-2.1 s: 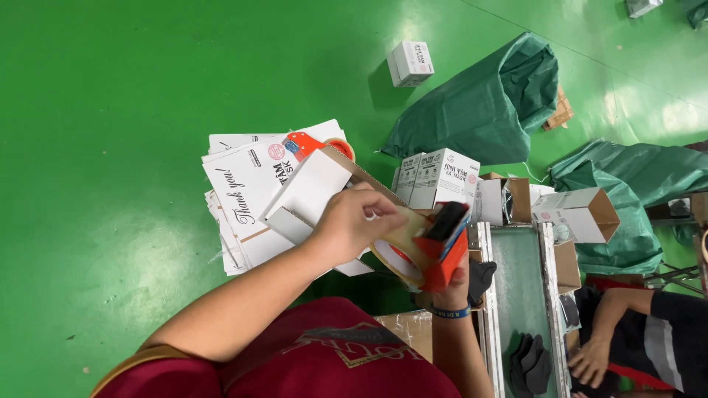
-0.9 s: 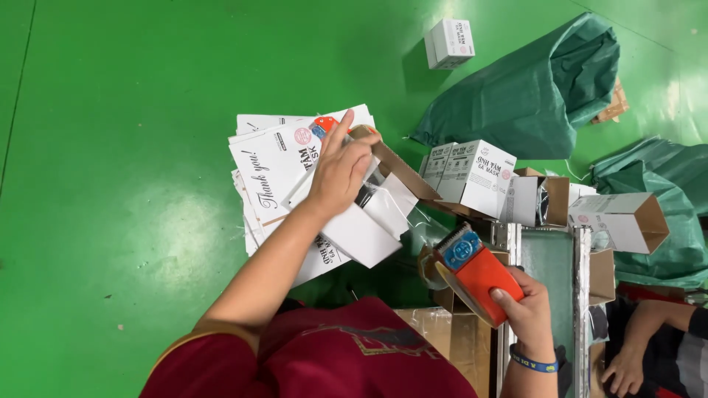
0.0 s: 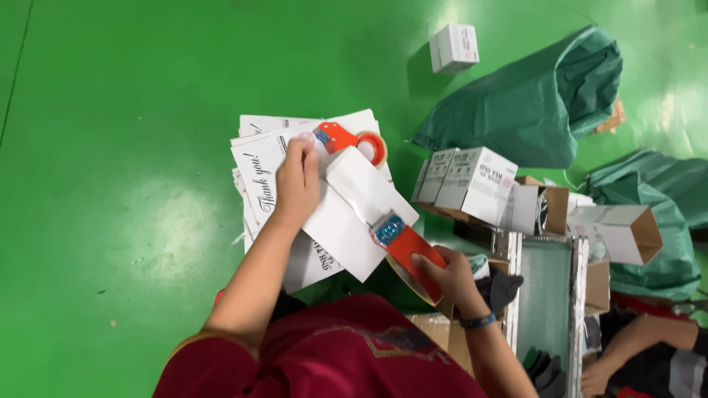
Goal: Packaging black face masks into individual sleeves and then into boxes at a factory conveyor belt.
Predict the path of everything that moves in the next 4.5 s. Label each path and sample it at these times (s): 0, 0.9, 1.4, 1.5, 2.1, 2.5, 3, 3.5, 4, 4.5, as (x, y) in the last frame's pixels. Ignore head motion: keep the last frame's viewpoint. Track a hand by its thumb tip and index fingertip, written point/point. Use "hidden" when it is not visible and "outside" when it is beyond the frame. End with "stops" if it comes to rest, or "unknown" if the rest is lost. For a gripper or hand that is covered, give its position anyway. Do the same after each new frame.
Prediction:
orange tape dispenser with thick roll: (409, 256) (402, 248) (397, 245) (399, 251) (384, 262) (433, 279) (425, 272) (432, 268) (443, 265) (411, 261)
white mask box, filled: (354, 212) (346, 204) (360, 200) (363, 194) (378, 189) (395, 182) (395, 182) (395, 182) (395, 182) (366, 197)
left hand: (320, 151)/(320, 152) (298, 155)/(297, 157) (358, 189)/(363, 156) (356, 186)/(362, 153) (339, 178)/(344, 146) (385, 216)/(383, 211) (370, 213)/(375, 217) (394, 219)/(395, 232) (315, 138)/(316, 146) (321, 166)/(309, 146)
right hand: (413, 259)/(421, 255) (407, 255)/(419, 255) (403, 255)/(408, 255) (407, 261)/(411, 259) (391, 239)/(387, 253) (451, 286)/(441, 274) (447, 286)/(444, 273) (452, 281)/(448, 267) (455, 276)/(456, 265) (423, 269)/(425, 262)

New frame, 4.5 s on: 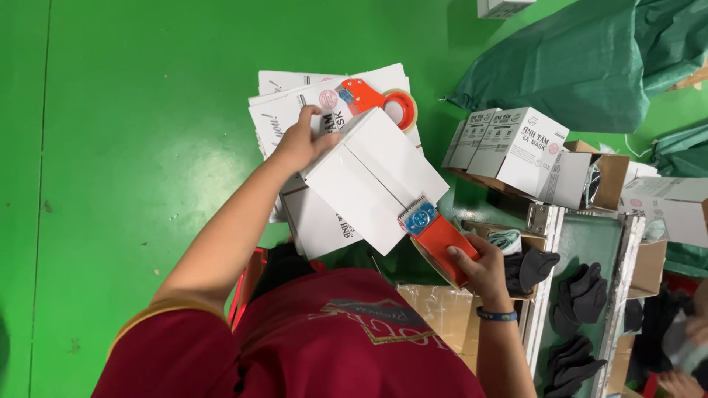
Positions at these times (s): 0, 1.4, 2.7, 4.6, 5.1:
orange tape dispenser with thick roll: (439, 240) (409, 168) (408, 180) stops
orange tape dispenser with thin roll: (378, 103) (378, 103) (359, 117) (595, 256) (630, 280)
white mask box, filled: (374, 179) (323, 188) (472, 12) stops
white mask box, empty: (520, 153) (520, 153) (520, 153) (520, 153) (487, 137)
left hand: (339, 140)/(327, 118) (316, 208)/(322, 171) (381, 87)/(380, 58) (604, 239)/(616, 235) (460, 174)/(480, 162)
right hand: (451, 249)/(454, 241) (386, 183)/(407, 174) (568, 88)/(550, 75) unknown

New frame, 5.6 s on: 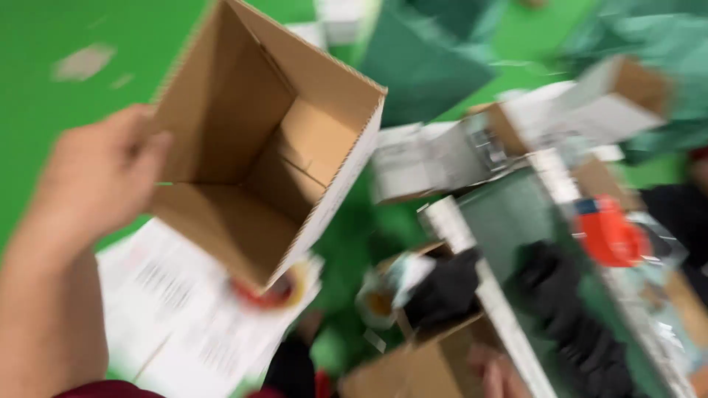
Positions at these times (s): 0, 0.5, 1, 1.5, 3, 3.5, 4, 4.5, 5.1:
orange tape dispenser with thick roll: (271, 287) (271, 287) (271, 287) (273, 273) hidden (262, 252) stops
white mask box, empty: (265, 144) (86, 353) (101, 366) (109, 355) hidden hidden (188, 383) stops
stack of black masks: (548, 282) (548, 282) (548, 282) (548, 282) (595, 376) outside outside outside outside
left hand: (163, 133)/(158, 110) (14, 319)/(38, 298) outside/(184, 384) outside/(176, 383) (546, 354)/(547, 307) outside/(463, 387) outside outside outside
right hand: (496, 388)/(487, 377) (122, 335)/(132, 263) (133, 269)/(130, 255) (266, 307)/(284, 283) (518, 359)/(546, 368) outside outside outside outside

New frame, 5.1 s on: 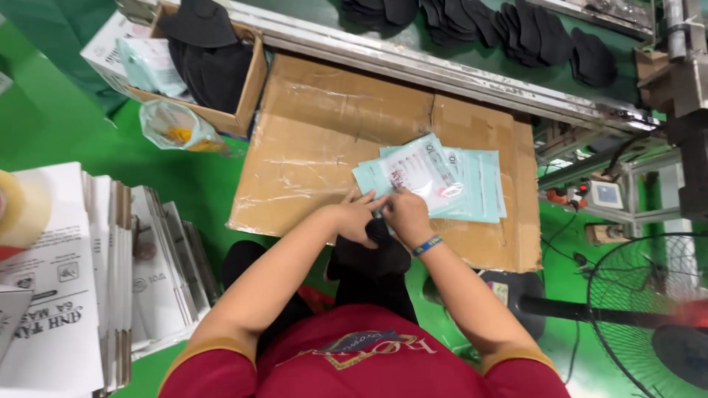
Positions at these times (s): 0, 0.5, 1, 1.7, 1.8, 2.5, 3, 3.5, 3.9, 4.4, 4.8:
stack of black masks: (371, 249) (370, 264) (328, 228) (341, 294) (362, 316) (328, 297) (341, 290) (338, 259) (312, 135) (293, 131) (293, 131)
stack of black masks: (378, 13) (378, 13) (378, 13) (378, 13) (378, 13) (378, 13) (378, 13) (378, 13) (378, 13) outside (319, 38)
light blue plastic sleeve: (412, 179) (405, 180) (395, 197) (343, 285) (362, 299) (340, 273) (347, 272) (341, 249) (314, 127) (292, 122) (292, 122)
left hand: (374, 251)/(387, 217) (381, 259)/(386, 236) (343, 225)/(345, 209) (342, 265)/(357, 256) (357, 295)/(370, 284) (337, 264)/(331, 248) (324, 252)/(312, 247) (327, 227)/(319, 227) (315, 101)/(315, 85) (337, 18)/outside (314, 63)/outside
right hand: (384, 210)/(386, 204) (390, 190)/(397, 177) (376, 205)/(371, 195) (338, 290)/(328, 277) (352, 278)/(345, 231) (372, 250)/(369, 240) (397, 236)/(393, 234) (398, 218)/(395, 214) (369, 100)/(374, 91) (323, 49)/(335, 33) (388, 66)/(372, 65)

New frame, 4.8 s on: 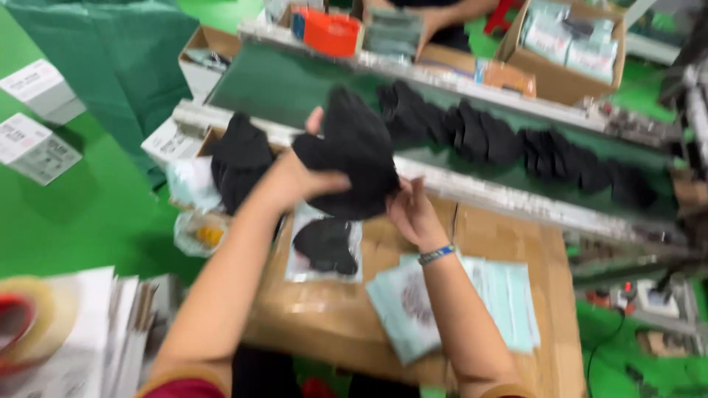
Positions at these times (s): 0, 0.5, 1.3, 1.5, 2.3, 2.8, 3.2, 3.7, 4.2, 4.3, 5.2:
stack of black masks: (348, 155) (325, 321) (324, 370) outside (371, 361) (356, 313) (379, 327) outside (346, 349) (341, 306) (328, 188)
stack of black masks: (416, 114) (416, 114) (416, 114) (416, 114) (416, 114) (416, 114) (416, 114) (416, 114) (416, 114) (416, 114) (402, 121)
light blue plastic sleeve: (415, 304) (415, 304) (415, 304) (425, 284) (409, 282) (423, 331) (373, 330) outside (345, 342) (341, 299) (332, 184)
left hand: (342, 181)/(321, 112) (318, 352)/(316, 277) outside/(309, 332) outside/(317, 356) (361, 364)/(372, 336) (358, 322)/(361, 305) (360, 347)/(371, 338) (355, 387)/(350, 363) (327, 297)/(326, 297) (331, 259)/(331, 251) (392, 136)/(368, 91)
right hand: (415, 175)/(398, 168) (333, 341)/(338, 294) (332, 364)/(334, 342) (376, 331)/(372, 312) (394, 290)/(392, 278) (366, 324)/(372, 297) (358, 374)/(349, 344) (377, 382)/(372, 366) (378, 300)/(375, 298) (373, 261)/(368, 257) (432, 150)/(433, 145)

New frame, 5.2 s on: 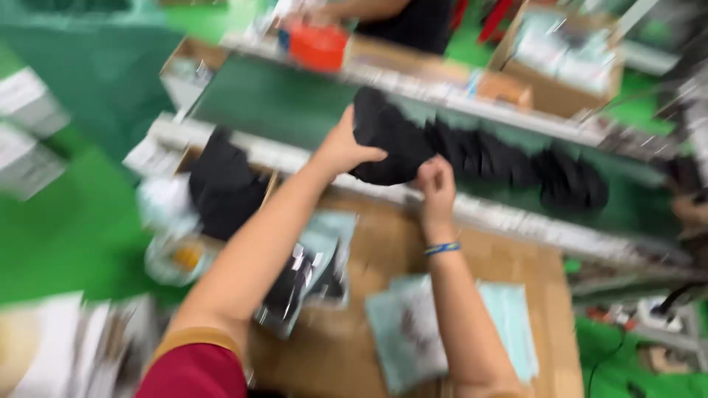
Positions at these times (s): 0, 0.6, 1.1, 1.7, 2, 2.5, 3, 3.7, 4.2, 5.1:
stack of black masks: (387, 140) outside (337, 352) outside outside outside outside outside outside outside
light blue plastic sleeve: (409, 332) (409, 332) (409, 332) (409, 332) (409, 332) (394, 329) (378, 369) outside outside outside
left hand: (378, 155)/(353, 106) (305, 379)/(295, 310) (310, 293)/(285, 231) outside/(301, 332) outside/(289, 394) outside/(355, 371) (340, 389)/(358, 335) (333, 356)/(328, 337) (340, 372)/(348, 358) outside
right hand: (421, 170)/(422, 163) (334, 354)/(339, 332) (360, 325)/(363, 317) (325, 378)/(331, 350) (376, 371)/(355, 340) (385, 337)/(386, 330) (391, 319)/(382, 313) (342, 370)/(341, 344) outside/(324, 392) outside

